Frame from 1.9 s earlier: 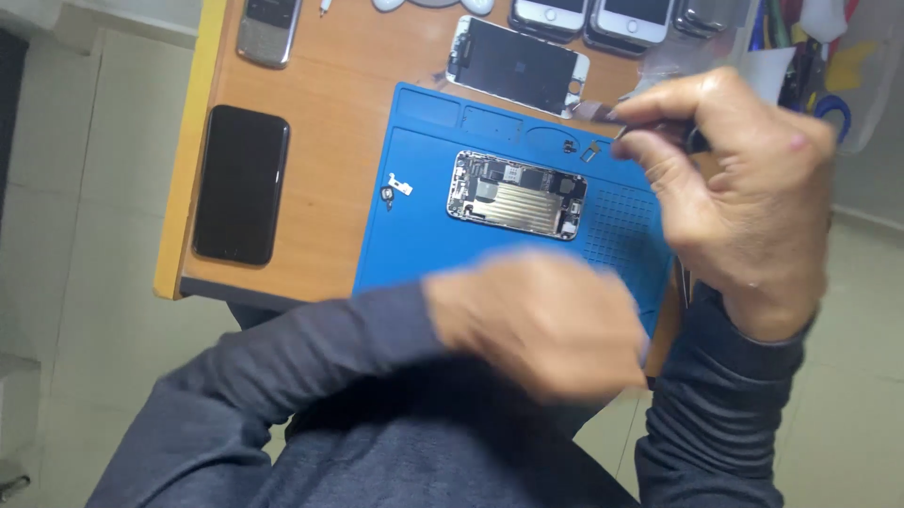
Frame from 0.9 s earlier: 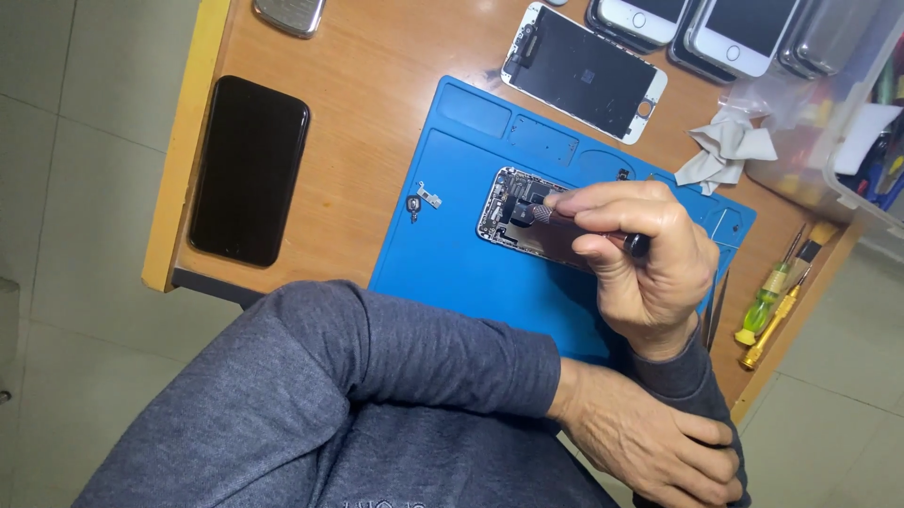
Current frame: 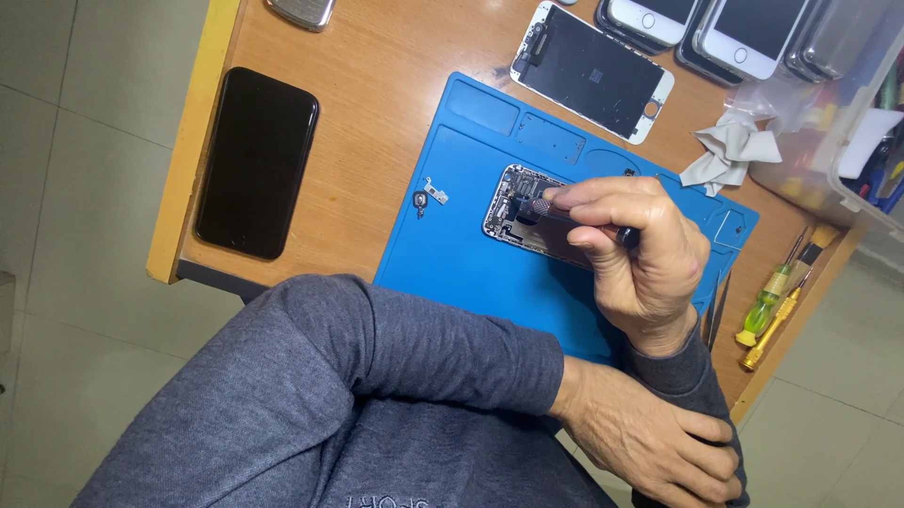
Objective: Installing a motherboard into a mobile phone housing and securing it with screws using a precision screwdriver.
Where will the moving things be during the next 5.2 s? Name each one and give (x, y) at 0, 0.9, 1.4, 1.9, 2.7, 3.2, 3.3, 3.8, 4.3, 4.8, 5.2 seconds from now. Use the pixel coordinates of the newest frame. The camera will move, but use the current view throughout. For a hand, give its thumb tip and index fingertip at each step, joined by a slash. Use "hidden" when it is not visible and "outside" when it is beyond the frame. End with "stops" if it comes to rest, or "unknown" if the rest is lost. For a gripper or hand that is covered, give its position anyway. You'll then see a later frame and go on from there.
copper-coloured precision screwdriver: (572, 219) (581, 214) (680, 214) (659, 233) (707, 226) (707, 229) (707, 228) (701, 227) (703, 227) (694, 214) (667, 212)
left hand: (684, 486)/(703, 494) (686, 491)/outside (692, 491)/outside (690, 495)/outside (694, 494)/outside (692, 493)/outside (690, 492)/outside (687, 491)/outside (680, 485)/outside outside/(709, 502) (424, 265)/(412, 246)
right hand: (581, 229)/(581, 213) (563, 211)/(572, 198) (685, 234)/(693, 202) (672, 237)/(667, 221) (730, 236)/(716, 220) (717, 238)/(690, 226) (718, 239)/(692, 229) (710, 237)/(685, 225) (711, 235)/(695, 223) (708, 214)/(702, 215) (671, 209)/(678, 209)

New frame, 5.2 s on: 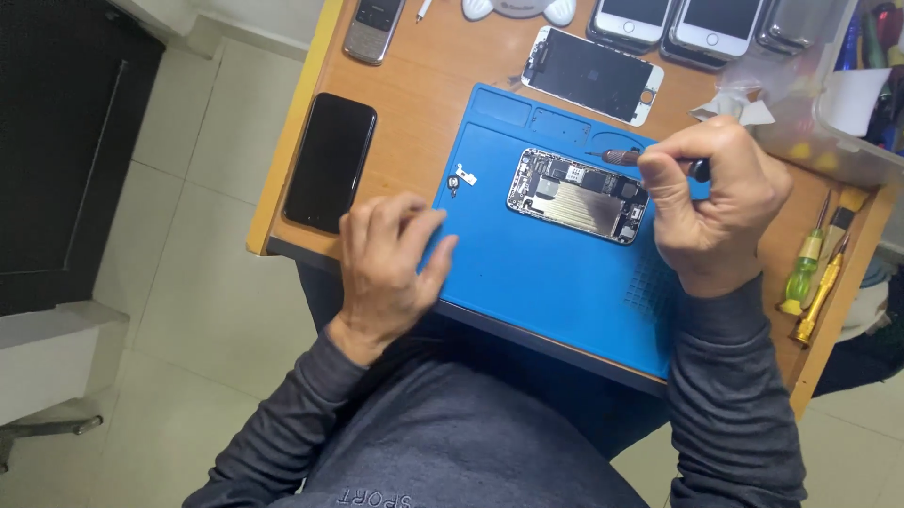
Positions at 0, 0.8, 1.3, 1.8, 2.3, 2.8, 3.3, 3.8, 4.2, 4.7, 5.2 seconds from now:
copper-coloured precision screwdriver: (650, 161) (639, 168) (640, 169) (641, 169) (639, 171) (637, 172) (640, 172) (646, 170) (694, 150) (703, 135) (709, 134)
small silver metal bracket: (466, 175) (466, 175) (470, 172) (475, 160) stops
left hand: (451, 232)/(440, 215) (471, 210)/(456, 180) (477, 206)/(462, 178) (474, 205)/(468, 172) (448, 209)/(450, 183) (446, 204)/(446, 181) (478, 173)/(454, 159) (466, 168)/(467, 140) (701, 385)/(713, 378) (772, 428)/(796, 420) (766, 414)/(796, 418)
right hand: (648, 152)/(663, 161) (635, 161)/(645, 165) (635, 162)/(649, 166) (635, 162)/(647, 166) (634, 163)/(645, 168) (631, 162)/(644, 167) (631, 166)/(643, 169) (636, 164)/(648, 166) (706, 141)/(707, 148) (717, 136)/(715, 134) (725, 136)/(723, 133)

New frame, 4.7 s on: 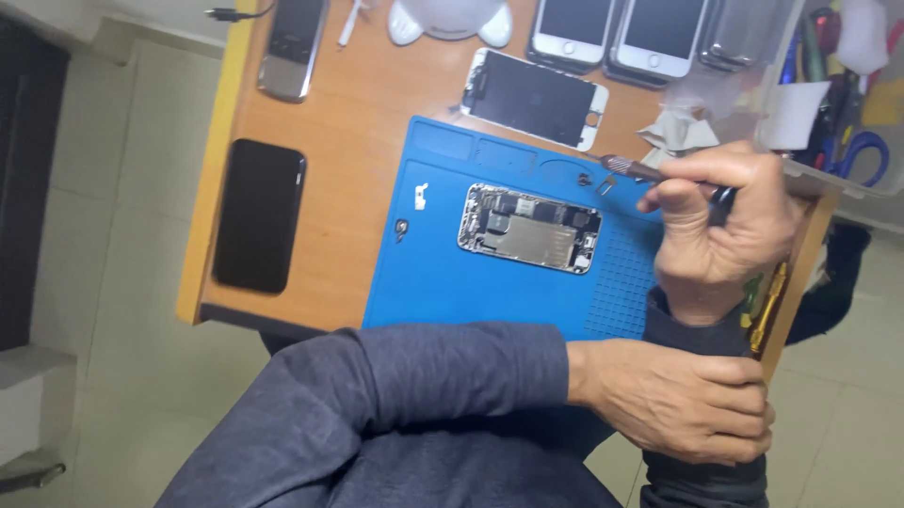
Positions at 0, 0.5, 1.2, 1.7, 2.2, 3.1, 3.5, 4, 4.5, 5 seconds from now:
copper-coloured precision screwdriver: (661, 176) (667, 174) (641, 168) (637, 169) (697, 172) (665, 175) (664, 174) (632, 177) (604, 180) (606, 173)
left hand: (740, 452)/(761, 438) (734, 437)/(761, 434) (736, 435)/(761, 432) (732, 433)/(759, 429) (572, 308)/(595, 260) (522, 247)/(507, 171) (536, 242)/(540, 159) (526, 229)/(507, 156) (511, 197)/(493, 173) (464, 163)/(483, 159)
right hand: (676, 185)/(673, 170) (683, 183)/(681, 168) (666, 173)/(664, 165) (657, 173)/(651, 164) (731, 171)/(713, 157) (681, 169)/(678, 166) (677, 170)/(674, 164) (642, 172)/(640, 167) (607, 172)/(611, 176) (609, 169)/(612, 169)

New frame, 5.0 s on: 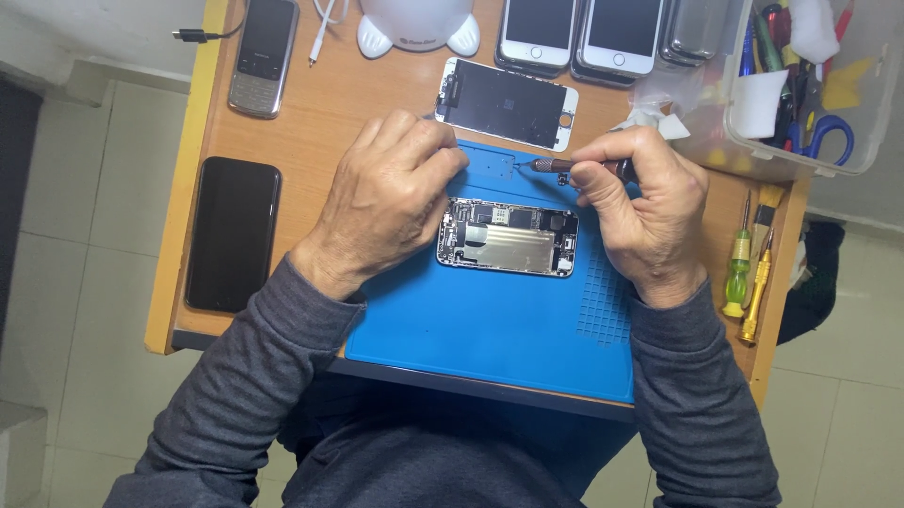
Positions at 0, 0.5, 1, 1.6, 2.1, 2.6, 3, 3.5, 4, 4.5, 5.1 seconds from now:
copper-coloured precision screwdriver: (576, 167) (578, 164) (583, 164) (601, 157) (574, 164) (568, 164) (584, 160) (576, 161) (584, 161) (611, 149) (596, 157)
left hand: (435, 167)/(454, 162) (418, 144)/(433, 146) (406, 128)/(429, 119) (436, 162)/(451, 171) (431, 159)/(446, 173) (449, 166)/(464, 165) (457, 156)/(464, 152) (463, 150)/(477, 161) (428, 119)/(443, 135) (389, 99)/(400, 110) (468, 147)/(471, 154)
right hand: (578, 160)/(582, 163) (584, 159)/(588, 157) (589, 155)/(594, 155) (606, 151)/(610, 147) (578, 159)/(581, 156) (570, 160)/(575, 158) (609, 149)/(599, 150) (610, 161)/(602, 153) (617, 161)/(611, 153) (630, 138)/(625, 137) (615, 152)/(612, 144)

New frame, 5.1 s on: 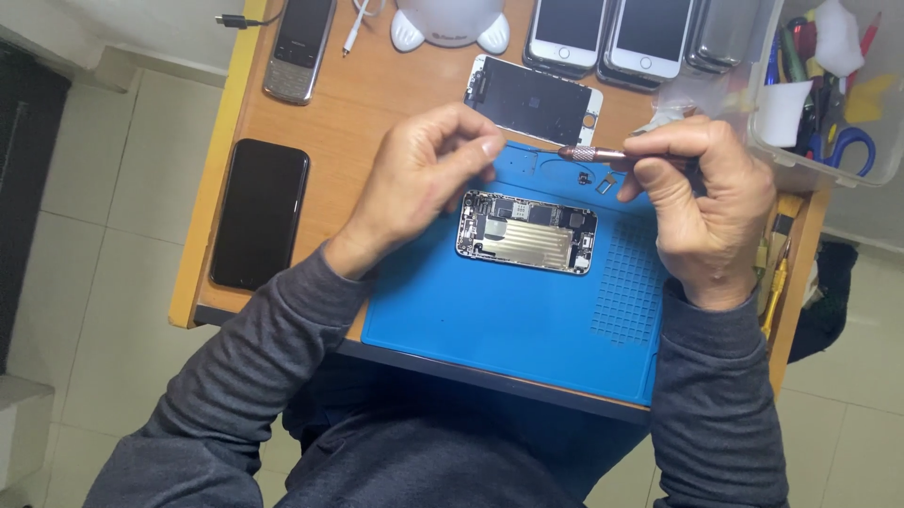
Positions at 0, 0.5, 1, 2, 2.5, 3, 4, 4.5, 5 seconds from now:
copper-coloured precision screwdriver: (621, 157) (606, 163) (605, 165) (628, 153) (607, 164) (601, 165) (600, 162) (622, 161) (628, 196)
left hand: (497, 142)/(498, 149) (504, 142)/(509, 159) (506, 148)/(513, 169) (490, 128)/(497, 149) (494, 138)/(506, 157) (500, 143)/(509, 161) (494, 143)/(509, 162) (479, 128)/(495, 148) (509, 204)/(499, 209)
right hand: (642, 152)/(638, 144) (627, 161)/(622, 162) (624, 162)/(620, 164) (655, 156)/(652, 151) (625, 171)/(627, 159) (617, 173)/(620, 161) (623, 161)/(620, 158) (650, 161)/(645, 156) (644, 189)/(642, 192)

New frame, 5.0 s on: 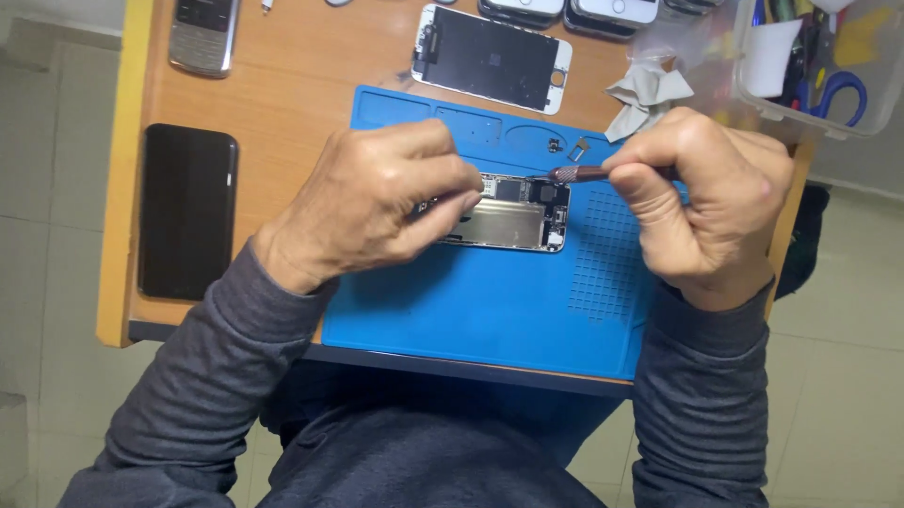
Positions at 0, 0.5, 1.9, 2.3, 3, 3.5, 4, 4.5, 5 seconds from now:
copper-coloured precision screwdriver: (605, 172) (567, 178) (553, 176) (539, 181) (532, 169) (528, 164) (549, 156) (545, 161) (538, 163)
left hand: (472, 187)/(462, 193) (467, 200)/(465, 191) (468, 198)/(458, 191) (469, 199)/(462, 190) (468, 199)/(464, 189) (465, 196)/(467, 185) (447, 184)/(455, 189) (442, 178)/(444, 189) (441, 178)/(443, 189)
right hand: (622, 166)/(619, 165) (575, 172)/(581, 176) (558, 171)/(565, 173) (535, 179)/(548, 185) (537, 157)/(583, 159) (541, 157)/(562, 150) (522, 165)/(562, 137) (530, 155)/(582, 150) (526, 143)/(594, 156)

